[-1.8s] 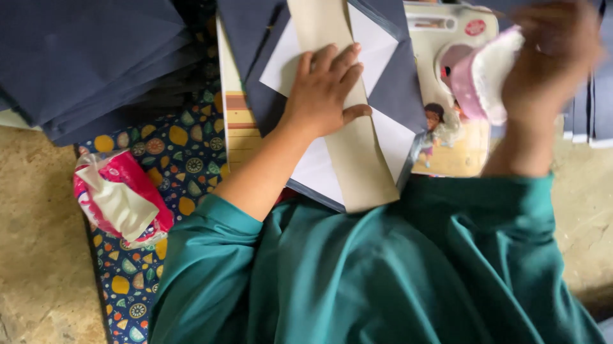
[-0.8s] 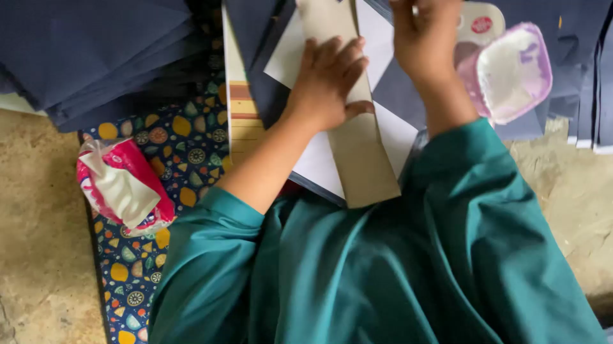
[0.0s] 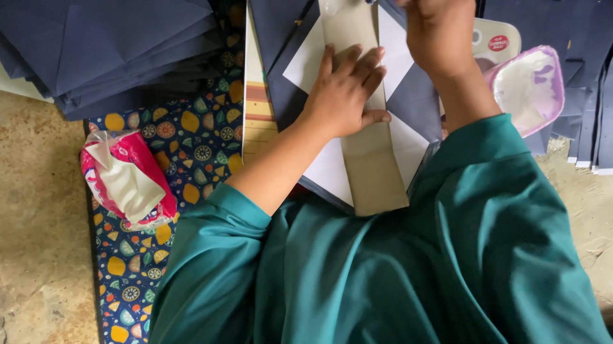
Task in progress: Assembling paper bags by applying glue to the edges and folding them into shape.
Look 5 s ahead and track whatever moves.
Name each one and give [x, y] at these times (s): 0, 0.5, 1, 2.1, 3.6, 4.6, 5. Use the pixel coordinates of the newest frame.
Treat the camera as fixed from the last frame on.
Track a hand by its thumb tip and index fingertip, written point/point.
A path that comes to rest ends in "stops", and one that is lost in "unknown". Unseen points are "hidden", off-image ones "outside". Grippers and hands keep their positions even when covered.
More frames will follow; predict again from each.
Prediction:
navy paper bag: [369, 100] [370, 99] [368, 100] [362, 103] [362, 100] [361, 89] [361, 90]
thin glue brush: hidden [347, 3] hidden [557, 90] [402, 46] [293, 58] [287, 74]
beige cardboard strip: [362, 105] [363, 105] [362, 104] [361, 108] [365, 107] [366, 133] [368, 133]

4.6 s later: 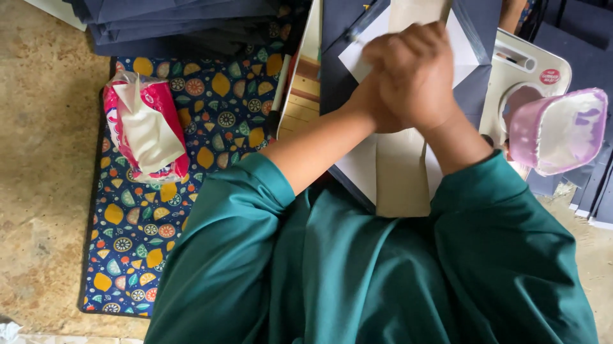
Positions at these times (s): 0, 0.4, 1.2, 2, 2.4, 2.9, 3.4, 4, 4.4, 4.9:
navy paper bag: [407, 91] [408, 91] [408, 92] [403, 87] [405, 87] [406, 95] [413, 91] [433, 106] [398, 110] [392, 101]
thin glue brush: [362, 42] [354, 55] [361, 53] [386, 20] [505, 13] [560, 148] [560, 159] stops
beige cardboard strip: [401, 136] [403, 137] [402, 137] [403, 107] [405, 105] [404, 106] [408, 104] [431, 165] [400, 122] [390, 111]
left hand: [435, 125]/[439, 69] [437, 124]/[437, 69] [428, 118]/[427, 61] [431, 126]/[431, 72] [432, 125]/[435, 73] [430, 121]/[439, 71] [381, 25]/outside [383, 152]/[379, 102] [354, 103]/[378, 37] [344, 78]/outside
right hand: [388, 64]/[372, 54] [393, 61]/[370, 58] [394, 53]/[380, 51] [427, 9]/[417, 10] [556, 27]/[544, 39] [597, 169]/outside outside [533, 93]/[525, 71] [509, 74]/[514, 68] [484, 86]/[488, 47]

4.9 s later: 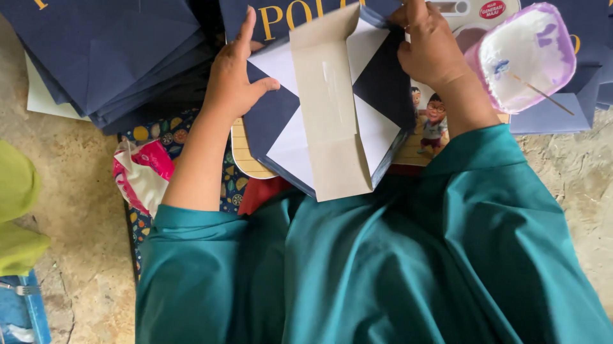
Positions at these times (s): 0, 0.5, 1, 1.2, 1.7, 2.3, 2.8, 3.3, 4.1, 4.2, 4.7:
navy paper bag: [328, 91] [325, 87] [326, 85] [325, 86] [327, 86] [327, 88] [327, 84] [326, 86] [329, 104] stops
beige cardboard strip: [329, 100] [327, 95] [327, 92] [328, 103] [329, 93] [330, 101] [329, 93] [329, 92] [336, 115] stops
left hand: [279, 85]/[253, 11] [275, 88]/[270, 11] [276, 87]/outside [276, 84]/[281, 33] [279, 85]/[268, 9] [278, 84]/[279, 42] [296, 80]/[270, 5] [293, 78]/[268, 9] [337, 149]/[334, 103] stops
right hand: [416, 44]/[399, 7] [393, 26]/[390, 8] [383, 34]/[387, 8] [391, 46]/[379, 13] [386, 20]/[394, 23] [392, 41]/[380, 4] [328, 128]/[318, 101] [332, 132]/[323, 104] [415, 98]/[418, 78] [414, 98]/[416, 78] [405, 101]/[418, 82]

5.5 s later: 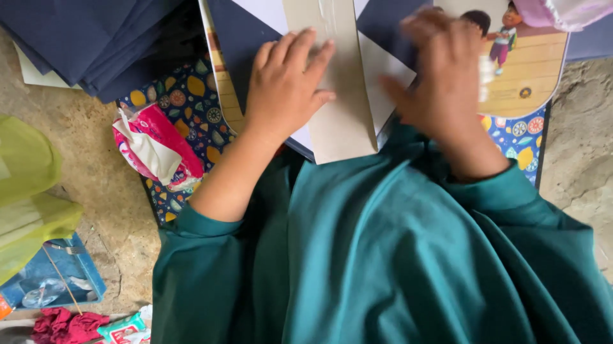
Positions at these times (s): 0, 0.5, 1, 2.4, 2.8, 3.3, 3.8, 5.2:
beige cardboard strip: [335, 62] [337, 66] [341, 59] [372, 57] [332, 61] [334, 52] [336, 44] [326, 55]
left hand: [330, 95]/[331, 45] [317, 88]/[323, 44] [316, 87]/[320, 45] [347, 28]/[372, 11] [324, 101]/[313, 92] [331, 136]/[310, 89] [332, 120]/[319, 86] [349, 141]/[345, 140]
right hand: [380, 76]/[406, 23] [388, 78]/[390, 52] [417, 66]/[410, 54] [431, 47]/[428, 24] [344, 97]/[328, 88] [335, 97]/[336, 78] [351, 89]/[354, 93] unknown

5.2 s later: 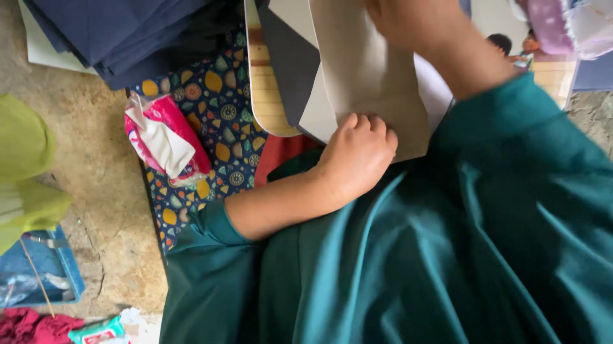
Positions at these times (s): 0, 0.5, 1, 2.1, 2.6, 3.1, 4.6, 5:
navy paper bag: [359, 57] [352, 63] [348, 72] [373, 72] [369, 57] [361, 53] [359, 40] [361, 33]
beige cardboard strip: [369, 62] [374, 68] [369, 72] [381, 81] [377, 71] [382, 67] [366, 50] [377, 93]
left hand: [380, 145]/[378, 144] [378, 134]/[379, 138] [381, 137]/[382, 129] [361, 84]/[362, 48] [362, 90]/[368, 28] [355, 77]/[370, 28] [304, 31]/outside [301, 43]/outside

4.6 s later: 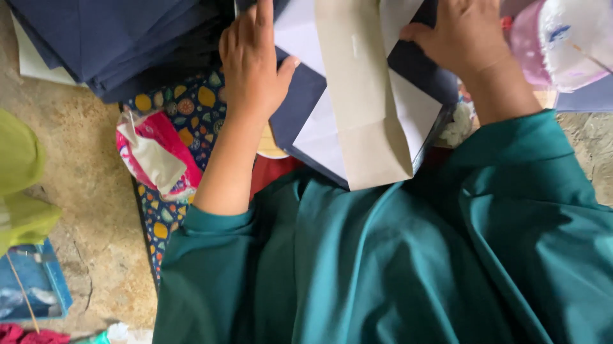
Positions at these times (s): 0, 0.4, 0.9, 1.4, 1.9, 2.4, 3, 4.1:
navy paper bag: [350, 67] [351, 61] [354, 63] [353, 65] [353, 69] [366, 70] [358, 77] [357, 75]
beige cardboard strip: [356, 76] [367, 118] [368, 120] [370, 123] [370, 125] [377, 121] [374, 122] [372, 125]
left hand: [297, 56]/outside [293, 68]/[301, 26] [322, 65]/[307, 53] [325, 78]/[344, 50] [325, 78]/[349, 56] [349, 78]/[358, 52] [339, 68]/[377, 63] [345, 69]/[374, 59]

